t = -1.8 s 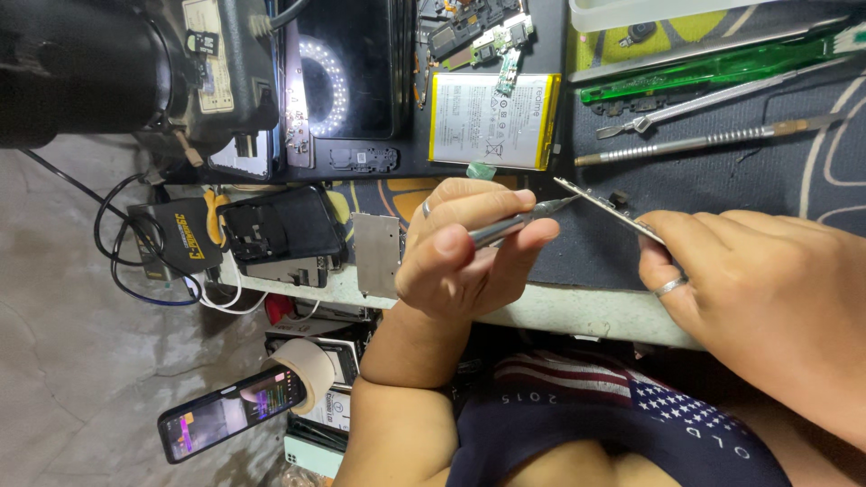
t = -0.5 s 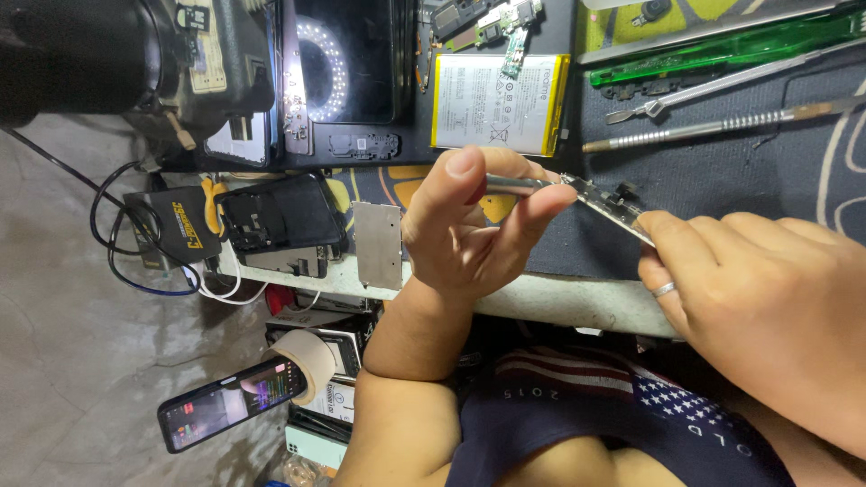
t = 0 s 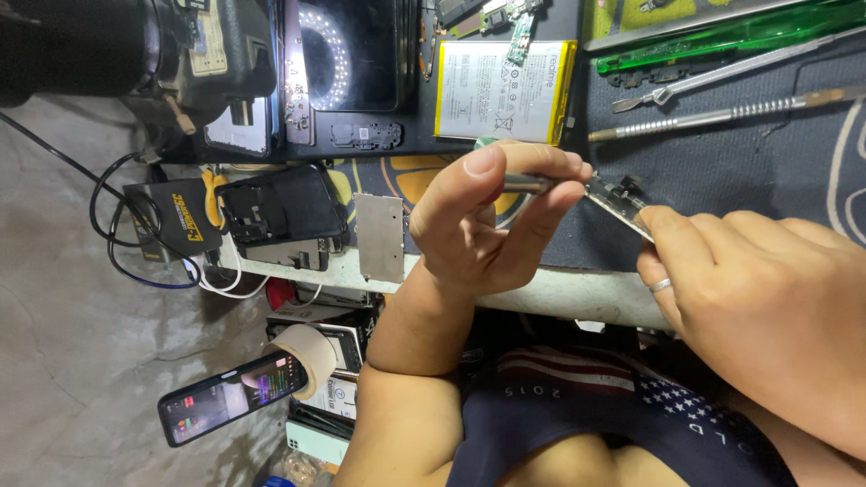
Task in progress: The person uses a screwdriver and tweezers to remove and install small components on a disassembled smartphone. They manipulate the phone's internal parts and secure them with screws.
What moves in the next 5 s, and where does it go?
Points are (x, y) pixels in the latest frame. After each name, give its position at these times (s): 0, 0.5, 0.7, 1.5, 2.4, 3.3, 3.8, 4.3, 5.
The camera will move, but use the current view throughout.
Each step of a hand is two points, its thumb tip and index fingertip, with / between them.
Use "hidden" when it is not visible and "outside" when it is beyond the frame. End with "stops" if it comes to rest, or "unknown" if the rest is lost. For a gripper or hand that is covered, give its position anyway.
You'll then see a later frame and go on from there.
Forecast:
silver precision screwdriver with red cap: (522, 183) (530, 183) (533, 185) (462, 158) (525, 155) (567, 139) (478, 150) (507, 182) (515, 188)
white-framed phone screen assembly: (647, 233) (649, 235) (649, 235) (655, 224) (696, 210) (685, 212) (660, 213) stops
left hand: (572, 190)/(486, 154) (579, 198)/(501, 149) (570, 197)/(498, 154) (538, 178)/(378, 116) (578, 165)/(500, 103) (599, 164)/(570, 78) (539, 176)/(409, 109) (566, 187)/(460, 157) (577, 192)/(471, 168)
right hand: (646, 263)/(655, 227) (645, 265)/(656, 232) (645, 264)/(656, 234) (660, 255)/(667, 214) (726, 174)/(658, 170) (700, 235)/(680, 189) (690, 259)/(666, 192) (692, 252)/(667, 200) (690, 250)/(663, 201)

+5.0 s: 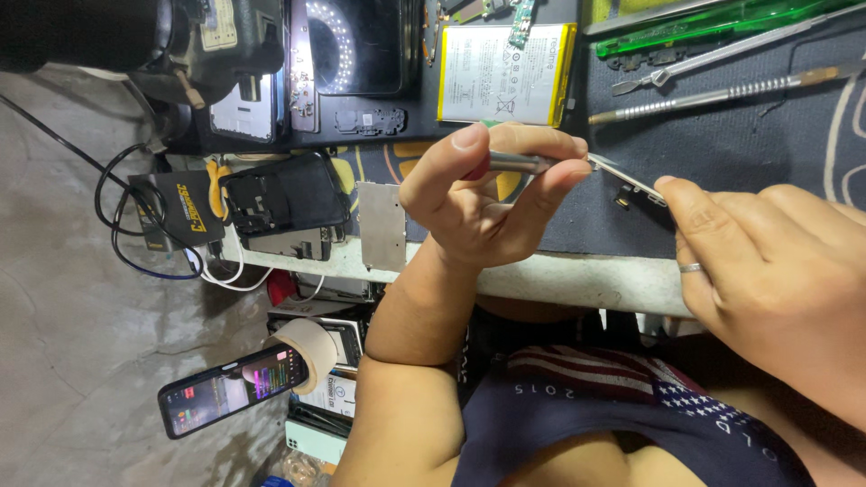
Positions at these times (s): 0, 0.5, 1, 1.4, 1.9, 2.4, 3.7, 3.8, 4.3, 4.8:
silver precision screwdriver with red cap: (518, 162) (521, 164) (527, 161) (528, 160) (530, 151) (527, 145) (499, 154) (497, 151) (509, 141) (498, 138)
white-framed phone screen assembly: (663, 200) (663, 203) (662, 204) (662, 205) (664, 207) (665, 205) (696, 172) (687, 179) (700, 185) (696, 207)
left hand: (579, 169)/(475, 136) (582, 173)/(485, 139) (594, 170)/(489, 139) (589, 175)/(494, 134) (598, 170)/(492, 116) (575, 155)/(486, 99) (548, 158)/(444, 89) (546, 158)/(438, 82) (547, 154)/(452, 83) (540, 149)/(449, 91)
right hand: (693, 233)/(665, 184) (692, 233)/(663, 185) (690, 237)/(664, 184) (692, 235)/(663, 184) (691, 234)/(666, 186) (694, 236)/(667, 189) (704, 181)/(702, 145) (703, 182)/(698, 145) (723, 167)/(710, 136) (709, 184)/(687, 142)

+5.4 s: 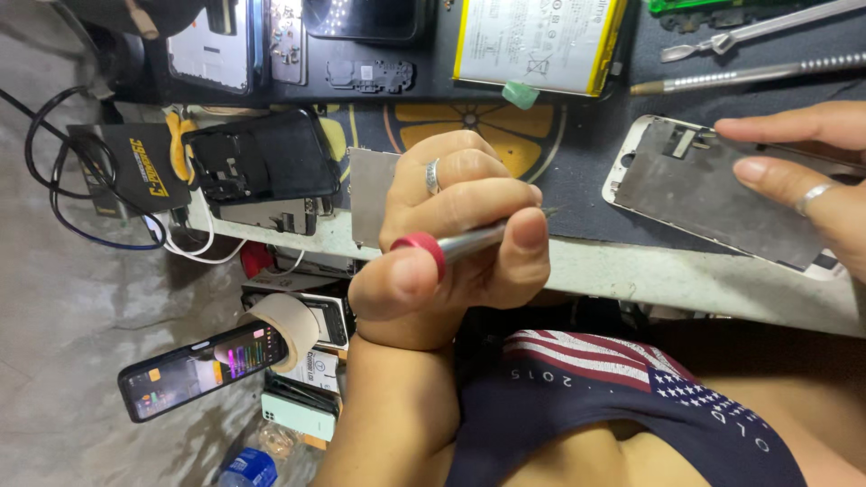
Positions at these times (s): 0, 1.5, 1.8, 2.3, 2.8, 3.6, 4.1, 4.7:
silver precision screwdriver with red cap: (471, 241) (541, 157) (530, 156) (510, 154) (523, 174) (546, 184) (612, 203) (642, 163)
white-framed phone screen assembly: (727, 196) (744, 171) (754, 156) (761, 178) (762, 191) (771, 190) (771, 190) (751, 205)
left hand: (543, 207)/(458, 239) (584, 134)/(574, 101) (567, 122)/(551, 86) (548, 134)/(496, 109) (562, 142)/(501, 142) (588, 158)/(538, 163) (693, 181)/(655, 180) (703, 168)/(687, 110)
right hand: (740, 175)/(719, 135) (713, 230)/(730, 169) (721, 231)/(746, 168) (729, 248)/(774, 164) (729, 257)/(775, 176) (747, 260)/(774, 187) (747, 256)/(747, 217) (730, 268)/(830, 184)

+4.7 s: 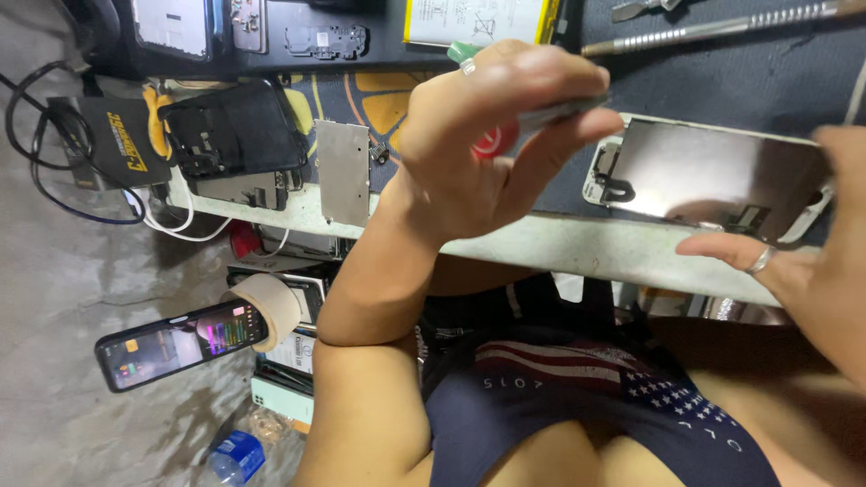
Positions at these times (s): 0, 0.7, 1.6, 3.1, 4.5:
silver precision screwdriver with red cap: (544, 119) (515, 128) hidden hidden (556, 111)
white-framed phone screen assembly: (709, 179) (638, 194) (641, 181) stops
left hand: (612, 125)/(563, 57) (557, 145)/(479, 102) (603, 149)/(577, 89) (602, 130)/(607, 92) (593, 122)/(542, 61)
right hand: (691, 243)/(783, 154) (607, 227)/(600, 159) (613, 215)/(609, 156) (603, 211)/(611, 152) (614, 225)/(607, 155)

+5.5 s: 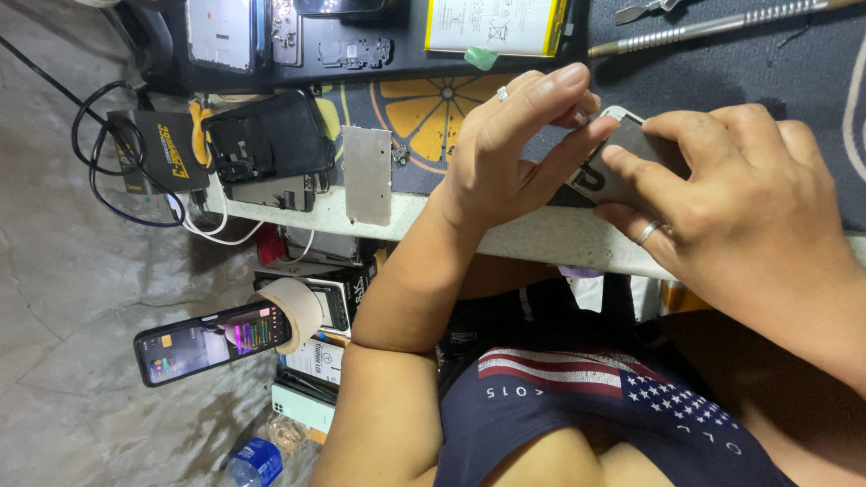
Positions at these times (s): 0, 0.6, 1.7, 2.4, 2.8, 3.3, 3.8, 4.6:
silver precision screwdriver with red cap: (579, 116) (588, 130) (585, 116) (575, 120) (583, 123) (581, 120) (582, 117) (530, 104)
left hand: (614, 123)/(583, 63) (621, 135)/(602, 76) (605, 130)/(582, 63) (607, 124)/(574, 73) (610, 129)/(590, 79) (612, 134)/(585, 72) (610, 130)/(589, 66) (575, 123)/(495, 68)

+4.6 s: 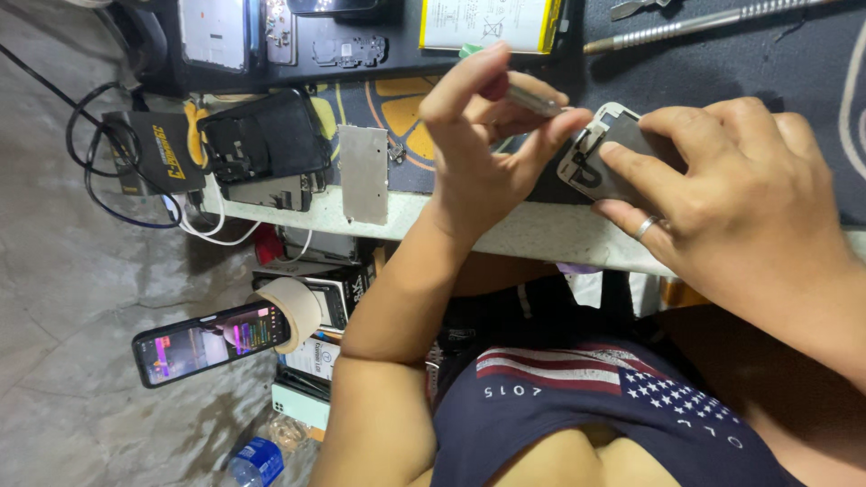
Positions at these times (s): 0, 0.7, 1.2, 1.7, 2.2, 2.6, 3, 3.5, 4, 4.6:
silver precision screwdriver with red cap: (532, 100) (482, 149) (467, 160) (464, 171) (463, 167) (462, 169) (465, 163) (460, 172) (513, 174) (535, 169)
left hand: (576, 119)/(497, 63) (518, 146)/(454, 149) (488, 157)/(421, 155) (492, 167)/(417, 158) (488, 163)/(417, 150) (488, 164)/(417, 152) (491, 157)/(414, 139) (504, 167)/(409, 160) (550, 182)/(472, 170) (569, 176)/(524, 159)
right hand: (615, 215)/(616, 151) (606, 213)/(614, 158) (635, 139)/(593, 127) (616, 128)/(600, 125) (613, 111)/(617, 119) (614, 95)/(622, 101) outside (609, 238)/(604, 146) (604, 222)/(587, 162) (606, 222)/(588, 160)

